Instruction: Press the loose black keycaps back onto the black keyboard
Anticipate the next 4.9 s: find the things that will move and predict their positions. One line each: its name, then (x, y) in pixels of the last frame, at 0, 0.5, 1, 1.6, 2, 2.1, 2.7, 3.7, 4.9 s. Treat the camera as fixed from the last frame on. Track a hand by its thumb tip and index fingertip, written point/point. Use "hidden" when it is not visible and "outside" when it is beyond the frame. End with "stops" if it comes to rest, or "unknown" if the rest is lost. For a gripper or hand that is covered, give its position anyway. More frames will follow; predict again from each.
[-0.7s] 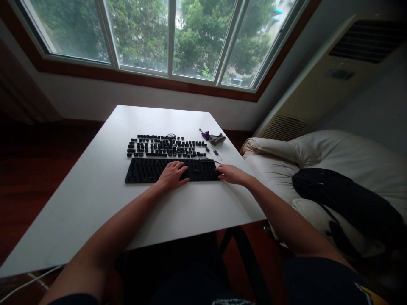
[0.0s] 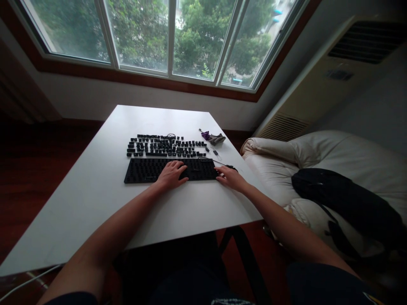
black keycap: (204, 155) (204, 155) (204, 155) (204, 154) (204, 153) (205, 153) (213, 174) (214, 173) hidden
right hand: (218, 177)/(214, 170) (220, 176)/(217, 174) (219, 167)/(216, 166) (206, 156)/(204, 153) (205, 154)/(204, 153) (207, 154)/(206, 153) (215, 175)/(213, 174) (214, 171)/(215, 171) (202, 156)/(201, 154)

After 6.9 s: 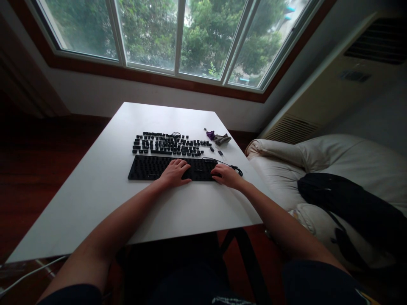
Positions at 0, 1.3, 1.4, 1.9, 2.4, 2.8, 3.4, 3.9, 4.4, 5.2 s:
black keycap: (198, 154) (198, 154) (198, 154) (198, 154) (199, 153) (200, 155) (203, 173) (203, 175) (204, 176) hidden
right hand: (214, 177)/(211, 176) (207, 171)/(212, 177) (206, 169)/(211, 175) (202, 156)/(200, 153) (200, 155)/(199, 153) (203, 158)/(202, 157) (207, 177)/(205, 176) (206, 177)/(204, 176) (206, 177)/(205, 176) (200, 157)/(199, 155)

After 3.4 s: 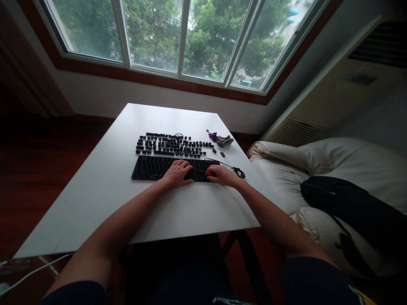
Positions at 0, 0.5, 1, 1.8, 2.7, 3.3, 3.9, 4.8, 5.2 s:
black keycap: (199, 156) (199, 156) (199, 156) (202, 155) (202, 165) (204, 173) (203, 172) hidden hidden
right hand: (210, 178)/(207, 177) (209, 178)/(207, 177) (209, 179)/(207, 177) (203, 158)/(202, 156) (204, 168)/(203, 166) (207, 177)/(205, 176) (205, 176)/(204, 174) (196, 169)/(203, 173) (199, 155)/(202, 159)

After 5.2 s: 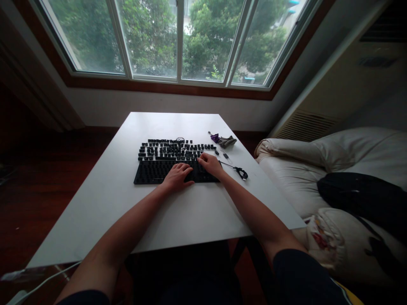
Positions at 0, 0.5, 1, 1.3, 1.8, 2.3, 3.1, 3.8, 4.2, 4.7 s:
black keycap: (196, 159) (197, 158) (197, 159) (197, 157) (196, 168) (199, 176) (199, 176) hidden hidden hidden
right hand: (198, 160)/(202, 163) (199, 159)/(196, 160) (200, 160)/(197, 160) (202, 159)/(196, 157) (198, 169)/(196, 166) (200, 180)/(199, 178) (201, 180)/(198, 178) (192, 170)/(197, 175) (196, 158)/(194, 157) (195, 159)/(192, 159)

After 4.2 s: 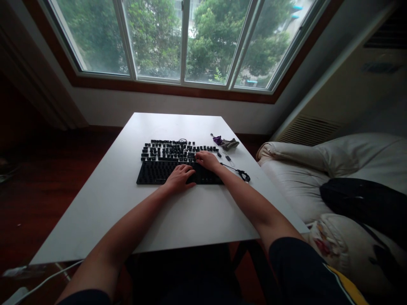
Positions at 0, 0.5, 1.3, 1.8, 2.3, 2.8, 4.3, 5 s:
black keycap: (195, 160) (194, 159) (194, 159) (196, 168) (195, 177) (194, 181) hidden hidden
right hand: (199, 160)/(197, 159) (198, 161)/(195, 160) (199, 161)/(198, 161) (200, 170)/(197, 169) (198, 181)/(196, 180) (197, 181)/(195, 180) (190, 176)/(196, 182) (198, 159)/(192, 159)

